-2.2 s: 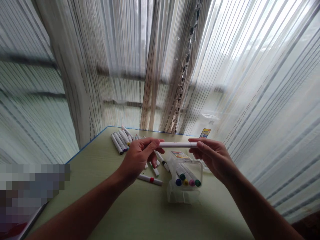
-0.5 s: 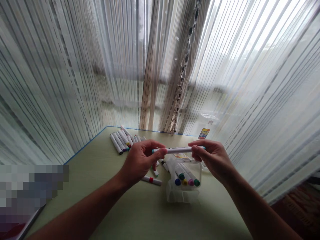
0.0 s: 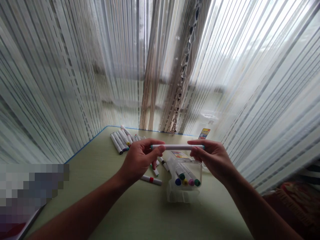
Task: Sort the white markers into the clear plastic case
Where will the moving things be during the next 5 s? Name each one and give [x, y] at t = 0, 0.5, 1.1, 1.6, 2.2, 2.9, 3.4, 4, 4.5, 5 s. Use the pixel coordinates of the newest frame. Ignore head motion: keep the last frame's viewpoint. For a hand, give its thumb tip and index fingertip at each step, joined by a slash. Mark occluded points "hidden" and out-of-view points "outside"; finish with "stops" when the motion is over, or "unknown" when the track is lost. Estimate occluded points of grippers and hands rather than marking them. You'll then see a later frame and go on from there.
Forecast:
left hand: [167, 148]/[165, 146] [166, 146]/[166, 147] [165, 145]/[166, 143] [167, 147]/[166, 147] [162, 142]/[165, 141] [170, 152]/[167, 148] [167, 146]/[167, 145] [169, 152]/[166, 151] [160, 140]/[164, 139] [166, 144]/[166, 143]
right hand: [191, 149]/[188, 143] [193, 146]/[188, 145] [195, 144]/[190, 141] [191, 148]/[189, 145] [198, 140]/[190, 139] [190, 150]/[189, 145] [196, 143]/[189, 141] [189, 152]/[189, 149] [198, 140]/[190, 139] [196, 142]/[189, 141]

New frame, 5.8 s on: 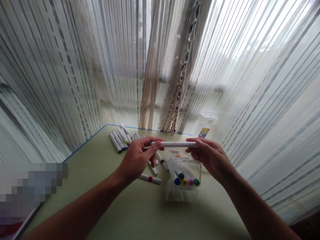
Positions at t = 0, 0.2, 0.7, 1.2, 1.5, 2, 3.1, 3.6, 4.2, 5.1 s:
left hand: [163, 143]/[164, 142] [165, 144]/[166, 144] [166, 145]/[166, 143] [158, 138]/[163, 137] [165, 144]/[165, 143] [169, 154]/[166, 151] [169, 156]/[166, 151] [160, 141]/[164, 141] [169, 152]/[167, 150] [160, 140]/[165, 140]
right hand: [195, 140]/[187, 141] [192, 144]/[187, 143] [192, 144]/[187, 141] [198, 138]/[188, 137] [197, 139]/[188, 140] [187, 152]/[187, 148] [188, 150]/[186, 147] [196, 140]/[187, 140] [189, 147]/[187, 146] [198, 139]/[188, 140]

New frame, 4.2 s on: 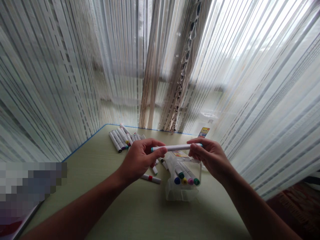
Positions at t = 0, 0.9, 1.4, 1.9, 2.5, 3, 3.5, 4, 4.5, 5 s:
left hand: [169, 152]/[167, 149] [160, 140]/[164, 140] [160, 140]/[164, 143] [167, 149]/[166, 148] [162, 142]/[165, 144] [168, 150]/[165, 149] [162, 142]/[163, 139] [167, 150]/[164, 150] [166, 147]/[164, 147] [166, 146]/[165, 147]
right hand: [189, 147]/[187, 145] [198, 138]/[188, 139] [197, 138]/[188, 140] [189, 145]/[185, 145] [192, 142]/[185, 142] [186, 149]/[184, 145] [194, 142]/[186, 139] [187, 149]/[185, 145] [189, 146]/[185, 144] [189, 146]/[186, 144]

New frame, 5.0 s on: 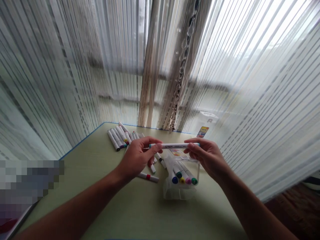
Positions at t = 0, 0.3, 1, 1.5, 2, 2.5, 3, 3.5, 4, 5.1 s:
white marker with turquoise ends: [174, 145] [173, 143] [173, 144] [172, 143] [174, 144] [173, 146] [173, 146] [175, 149] [178, 155] [177, 147]
left hand: [165, 145]/[163, 145] [158, 140]/[162, 140] [157, 141]/[162, 142] [157, 141]/[161, 143] [158, 141]/[162, 144] [164, 145]/[163, 145] [165, 148]/[163, 147] [172, 157]/[169, 149] [178, 171]/[177, 156] [165, 153]/[164, 148]
right hand: [188, 145]/[184, 143] [192, 140]/[184, 139] [194, 139]/[184, 138] [193, 139]/[184, 139] [193, 139]/[185, 140] [187, 145]/[183, 143] [186, 147]/[184, 144] [186, 150]/[185, 146] [185, 152]/[183, 148] [190, 147]/[191, 144]

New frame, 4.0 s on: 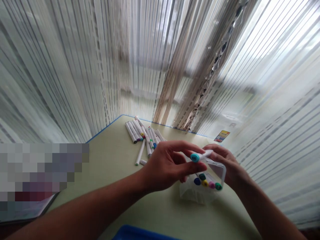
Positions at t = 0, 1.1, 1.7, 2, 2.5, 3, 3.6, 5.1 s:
white marker with turquoise ends: [202, 155] [201, 147] [198, 150] [197, 150] [198, 147] [198, 151] [198, 148] [197, 146]
left hand: [209, 172]/[206, 157] [190, 151]/[187, 146] [184, 151]/[179, 147] [184, 151]/[179, 146] [185, 149]/[180, 145] [198, 162]/[193, 151] [193, 153]/[188, 149] [188, 147]/[183, 144]
right hand: [210, 154]/[206, 150] [217, 150]/[216, 146] [213, 159]/[212, 153] [213, 159]/[213, 153] [216, 151]/[213, 148] [210, 151]/[206, 148] [212, 149]/[209, 147] [214, 150]/[210, 147]

